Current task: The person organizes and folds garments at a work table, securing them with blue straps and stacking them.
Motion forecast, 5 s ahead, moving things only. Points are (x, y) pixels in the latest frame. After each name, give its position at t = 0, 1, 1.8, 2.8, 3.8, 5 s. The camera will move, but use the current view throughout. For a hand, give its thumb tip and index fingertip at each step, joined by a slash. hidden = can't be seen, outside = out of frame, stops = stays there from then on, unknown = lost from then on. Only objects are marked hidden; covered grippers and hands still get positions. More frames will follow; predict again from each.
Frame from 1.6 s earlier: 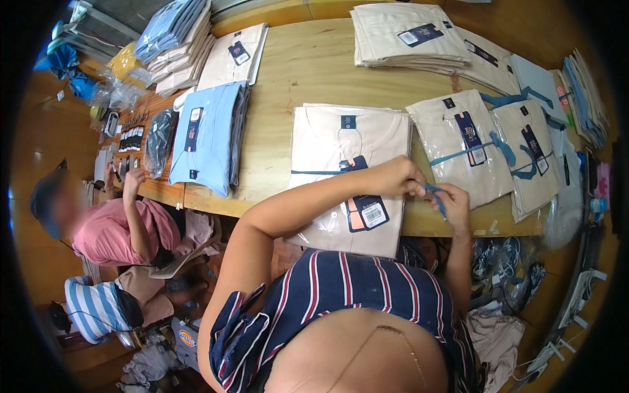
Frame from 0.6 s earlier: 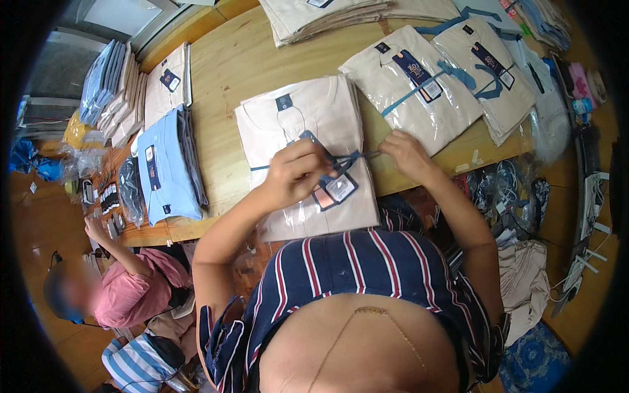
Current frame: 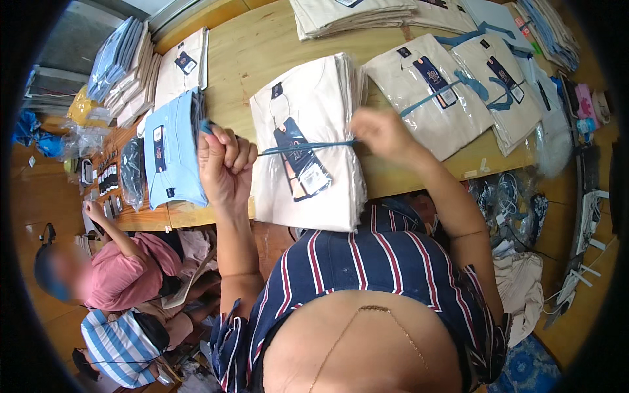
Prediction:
thick stack of bagged cream shirts: (308, 145) (299, 134) (315, 156) (321, 151) (336, 150) (312, 141)
blue fabric strap: (310, 145) (300, 126) (333, 149) (337, 150) (349, 149) (305, 134)
blue fabric strap: (442, 90) (442, 90) (442, 90) (442, 90) (425, 104) (442, 94)
left hand: (207, 133)/(226, 140) (244, 129)/(248, 131) (319, 141)/(314, 135) (318, 176)/(310, 174) (295, 213)/(289, 226) (226, 142)/(227, 144)
right hand: (358, 123)/(366, 131) (326, 84)/(316, 97) (294, 118)/(300, 134) (352, 152)/(345, 146) (409, 77)/(409, 69) (367, 91)/(365, 95)

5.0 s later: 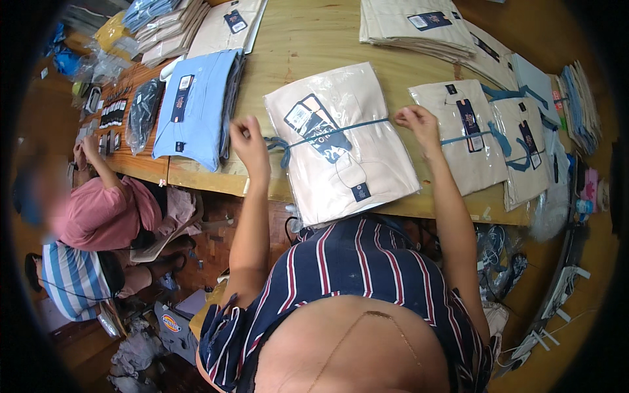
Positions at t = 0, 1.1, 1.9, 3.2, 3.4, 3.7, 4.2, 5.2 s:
thick stack of bagged cream shirts: (339, 140) (346, 168) (364, 89) (339, 154) (339, 163) (338, 156) (345, 148) (357, 158)
blue fabric strap: (334, 132) (344, 169) (359, 131) (340, 150) (340, 157) (340, 149) (350, 131) (349, 142)
left hand: (258, 114)/(257, 117) (284, 166)/(290, 175) (327, 136)/(286, 79) (272, 130)/(279, 127) (277, 136)/(277, 128) (324, 89)/(310, 79) (332, 122)/(324, 120) (272, 77)/(269, 74)
right hand: (407, 111)/(403, 113) (407, 157)/(404, 164) (412, 117)/(439, 79) (414, 143)/(418, 131) (414, 134)/(420, 124) (376, 76)/(385, 82) (359, 116)/(369, 129) (410, 156)/(420, 174)

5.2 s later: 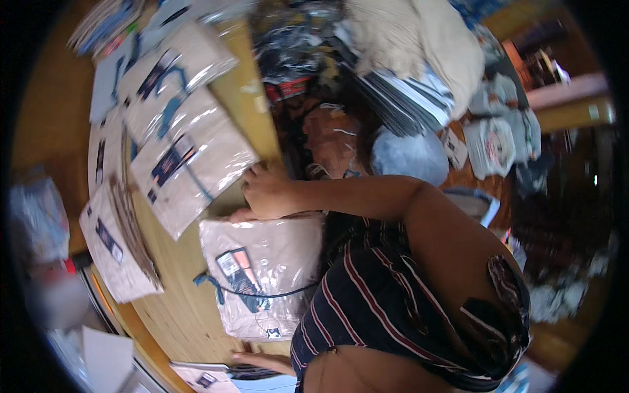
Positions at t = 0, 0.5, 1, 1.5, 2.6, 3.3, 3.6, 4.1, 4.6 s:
thick stack of bagged cream shirts: (260, 278) (350, 202) (500, 164) hidden hidden hidden hidden hidden hidden
blue fabric strap: (251, 294) (343, 222) (496, 155) hidden hidden hidden hidden hidden hidden
thin stack of bagged cream shirts: (192, 165) (192, 165) (192, 165) (192, 165) (181, 180) (233, 264) (235, 257) stops
blue fabric strap: (189, 169) (189, 169) (189, 169) hidden (178, 168) (231, 223) (223, 211) (227, 207) (233, 202)
left hand: (236, 352)/(235, 350) (253, 217)/(224, 198) (418, 127)/(406, 101) (390, 169)/(370, 152) (302, 292)/(276, 286) (235, 234)/(225, 232) (228, 221)/(226, 223) stops
right hand: (230, 229)/(242, 199) (395, 186)/(374, 177) (514, 176)/(516, 183) (470, 180)/(470, 180) (236, 182)/(214, 189) (237, 199)/(232, 194) (224, 197)/(217, 194) (222, 180)/(221, 176) (242, 191)/(241, 186)

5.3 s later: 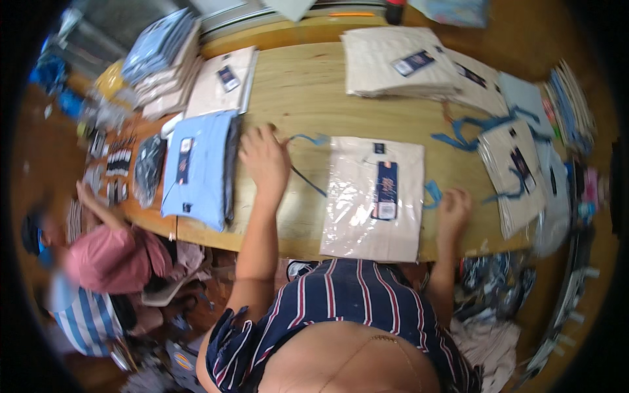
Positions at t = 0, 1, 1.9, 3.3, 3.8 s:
blue fabric strap: (310, 181) (302, 184) (301, 178) (406, 214) (414, 211)
bagged cream shirt: (222, 84) (272, 97) (375, 219) stops
left hand: (287, 139)/(279, 130) (252, 134)/(251, 125) (281, 162)/(273, 161) (407, 223)/(409, 220) (402, 229)/(407, 226)
right hand: (443, 199)/(447, 192) (452, 171)/(416, 151) (435, 187)/(438, 180) (406, 248)/(406, 246) (421, 217)/(417, 211)

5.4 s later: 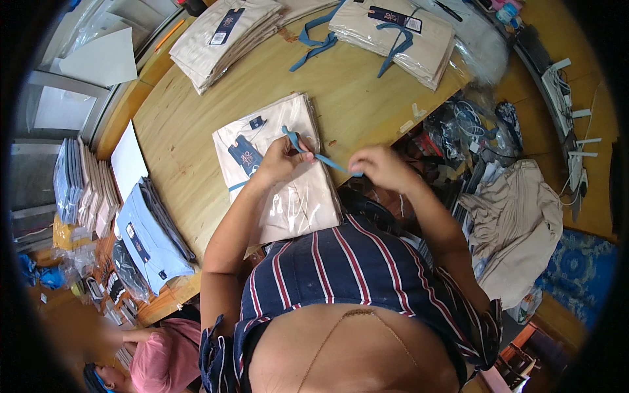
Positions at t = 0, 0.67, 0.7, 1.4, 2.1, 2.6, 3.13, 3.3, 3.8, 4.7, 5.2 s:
thin stack of bagged cream shirts: (278, 172) (278, 172) (278, 172) (283, 173) (418, 189) (388, 193) hidden hidden hidden hidden hidden
blue fabric strap: (314, 156) (317, 183) (314, 186) (291, 165) (452, 198) (399, 178) hidden hidden hidden hidden hidden
bagged cream shirt: (275, 169) (275, 169) (275, 169) (278, 179) (440, 191) (398, 188) hidden hidden hidden hidden hidden
stack of bagged cream shirts: (393, 34) (393, 34) (393, 34) (393, 34) (393, 34) (393, 34) (393, 34) (393, 34) (400, 34) (279, 141) (280, 140)
blue fabric strap: (401, 41) (401, 41) (401, 41) (401, 41) (401, 41) (401, 41) (402, 38) (402, 37) (402, 33) (254, 164) (260, 166)
bagged cream shirt: hidden hidden hidden hidden hidden hidden hidden hidden (399, 23) (275, 137) (274, 136)
left hand: (312, 154)/(306, 152) (307, 179)/(311, 173) (306, 180)/(311, 174) (232, 171)/(211, 158) (419, 200)/(411, 185) (369, 154)/(356, 107) (347, 140)/(330, 114) (346, 143)/(330, 118) (384, 46)/(375, 51) (245, 166)/(238, 172) (266, 159)/(261, 154)
right hand: (352, 169)/(350, 167) (315, 161)/(308, 157) (314, 161)/(307, 158) (321, 166)/(326, 160) (439, 250)/(431, 221) (394, 202)/(408, 195) (351, 157)/(357, 155) (355, 167)/(358, 164) (477, 84)/(474, 79) (278, 164)/(266, 156) (278, 157)/(272, 153)

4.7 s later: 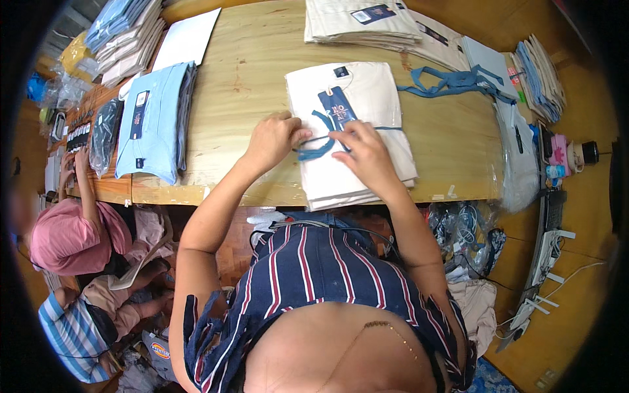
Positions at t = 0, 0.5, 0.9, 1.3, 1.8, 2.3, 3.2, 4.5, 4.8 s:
blue fabric strap: (325, 138) (319, 139) (334, 142) (341, 145) (359, 134) (275, 146) (246, 151) stops
bagged cream shirt: (351, 130) (349, 128) (349, 128) (349, 128) (349, 128) (349, 128) (495, 147) (515, 181) (533, 205)
bagged cream shirt: hidden hidden hidden hidden hidden hidden (351, 132) (475, 148) (508, 155)
bagged cream shirt: hidden hidden hidden hidden hidden hidden hidden (348, 140) (325, 144)
left hand: (308, 132)/(294, 130) (330, 140)/(329, 133) (326, 143)/(325, 137) (323, 140)/(320, 135) (326, 138)/(325, 133) (210, 148)/(202, 145) (307, 146)/(298, 135) (316, 145)/(292, 139) (278, 147)/(267, 151)
right hand: (341, 153)/(338, 139) (348, 148)/(345, 141) (346, 153)/(347, 149) (349, 142)/(338, 140) (474, 156)/(480, 162) (451, 112)/(452, 105) (525, 142)/(536, 120) (477, 174)/(467, 161) (483, 177)/(474, 164)

